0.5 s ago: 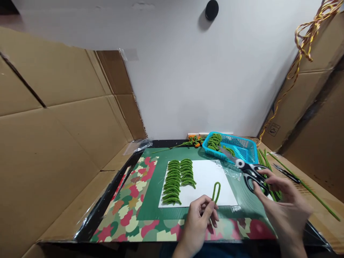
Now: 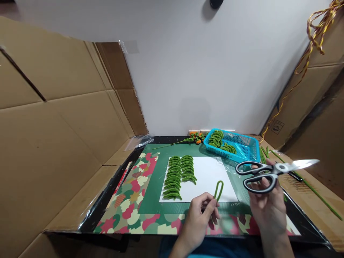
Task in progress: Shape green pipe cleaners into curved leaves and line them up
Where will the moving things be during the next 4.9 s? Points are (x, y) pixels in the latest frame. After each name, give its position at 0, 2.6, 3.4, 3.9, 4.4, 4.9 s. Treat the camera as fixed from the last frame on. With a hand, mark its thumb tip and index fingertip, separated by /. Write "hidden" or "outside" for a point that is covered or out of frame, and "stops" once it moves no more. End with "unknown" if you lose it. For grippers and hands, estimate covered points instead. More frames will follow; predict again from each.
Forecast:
black and white scissors: (275, 169) (219, 188) (217, 188) (215, 189) (215, 185) (214, 186)
green pipe cleaner: (218, 191) (210, 178) (208, 179) (206, 178) (206, 176) (203, 176)
left hand: (217, 197)/(218, 208) (202, 178)/(208, 176) (200, 179)/(205, 177) (201, 179)/(205, 178) (202, 178)/(206, 177) (203, 176)/(205, 180)
right hand: (261, 176)/(265, 163) (237, 219)/(205, 196) unknown

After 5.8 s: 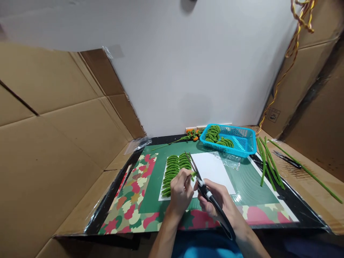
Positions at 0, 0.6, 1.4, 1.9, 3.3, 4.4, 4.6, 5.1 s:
black and white scissors: (201, 183) (226, 176) (224, 169) (221, 169) stops
green pipe cleaner: (193, 174) (190, 168) (205, 171) (212, 180) (213, 182) (206, 184) (208, 183) (207, 179)
left hand: (189, 176)/(195, 178) (191, 174)/(193, 180) (201, 181)/(203, 188) (206, 185)/(207, 193) (206, 186)/(207, 196) (197, 179)/(198, 192) (198, 178)/(198, 191) (199, 177)/(201, 189)
right hand: (205, 207)/(195, 196) (218, 188)/(216, 172) (234, 178)/(230, 167) (218, 177)/(216, 173) (220, 176)/(219, 179) (216, 179)/(217, 191) (217, 179)/(219, 189) (214, 176)/(215, 185)

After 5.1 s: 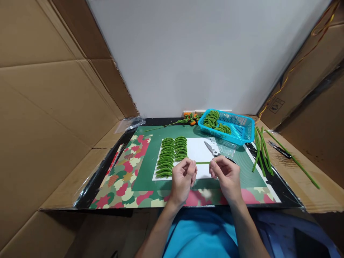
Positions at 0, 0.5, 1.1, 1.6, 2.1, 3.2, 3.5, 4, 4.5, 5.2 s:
green pipe cleaner: (203, 163) (206, 159) (197, 170) (197, 171) (197, 169) (198, 172) (199, 175) stops
left hand: (195, 160)/(194, 172) (203, 166)/(202, 178) (199, 172)/(198, 183) (199, 173)/(198, 185) (195, 170)/(193, 185) (196, 168)/(194, 180) stops
right hand: (210, 161)/(210, 169) (204, 161)/(204, 161) (201, 172)/(192, 167) (204, 174)/(193, 169) (202, 172)/(197, 172) (204, 174)/(199, 180) (204, 176)/(200, 183) (202, 178)/(198, 180) (203, 178)/(199, 182) (201, 179)/(199, 184)

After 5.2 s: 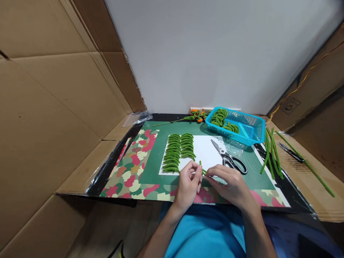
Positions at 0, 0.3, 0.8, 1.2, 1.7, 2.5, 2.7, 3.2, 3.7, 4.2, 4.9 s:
left hand: (203, 165)/(200, 174) (203, 166)/(200, 174) (200, 166)/(198, 173) (198, 165)/(198, 173) (199, 166)/(198, 174) (203, 166)/(201, 169) (205, 166)/(199, 163) (211, 179)/(206, 164) (211, 171)/(209, 172) (208, 169)/(204, 172) (204, 167)/(201, 171)
right hand: (208, 176)/(206, 180) (209, 175)/(208, 181) (208, 174)/(205, 180) (208, 173)/(204, 175) (211, 173)/(204, 178) (205, 175)/(202, 176) (208, 173)/(205, 171) (206, 170)/(205, 174) (211, 168)/(210, 164) (210, 167)/(210, 164) (207, 169)/(207, 163)

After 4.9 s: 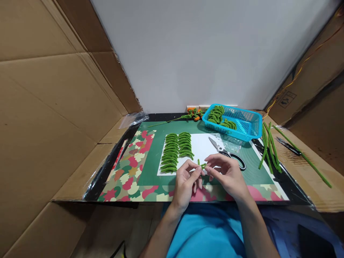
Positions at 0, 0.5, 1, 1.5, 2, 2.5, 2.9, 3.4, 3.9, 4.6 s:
green pipe cleaner: (203, 166) (200, 167) (200, 169) (199, 167) (199, 166) (201, 168) (204, 178) (204, 178) (207, 180) (212, 182)
left hand: (201, 166)/(199, 170) (203, 166)/(201, 167) (204, 167)/(202, 172) (202, 166)/(199, 169) (201, 166)/(198, 168) (203, 167)/(200, 171) (205, 174)/(201, 179) (207, 175)/(204, 180) (205, 183)/(215, 186) (210, 183)/(214, 185)
right hand: (205, 168)/(204, 162) (206, 169)/(201, 170) (210, 168)/(205, 171) (205, 167)/(202, 169) (204, 167)/(201, 169) (209, 169)/(206, 169) (219, 184)/(208, 176) (219, 188)/(209, 180) (209, 176)/(211, 186) (211, 176)/(215, 190)

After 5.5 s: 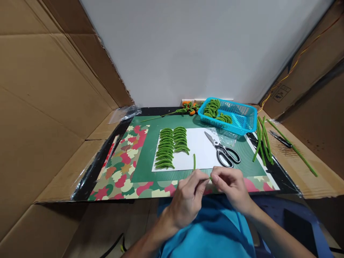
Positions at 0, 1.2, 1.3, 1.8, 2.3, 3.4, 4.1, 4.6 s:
green pipe cleaner: (210, 177) (198, 165) (200, 165) (198, 168) (201, 162) hidden hidden hidden
left hand: (205, 180)/(209, 183) (201, 166)/(197, 174) (201, 167)/(199, 173) (200, 168)/(198, 172) (193, 172)/(197, 172) (186, 165)/(187, 165) (189, 164)/(190, 163) (189, 165)/(191, 163)
right hand: (211, 176)/(215, 188) (202, 165)/(200, 171) (202, 164)/(199, 169) (202, 170)/(201, 173) (205, 163)/(205, 167) (198, 160)/(193, 157) (199, 160)/(196, 160) (200, 158)/(197, 153)

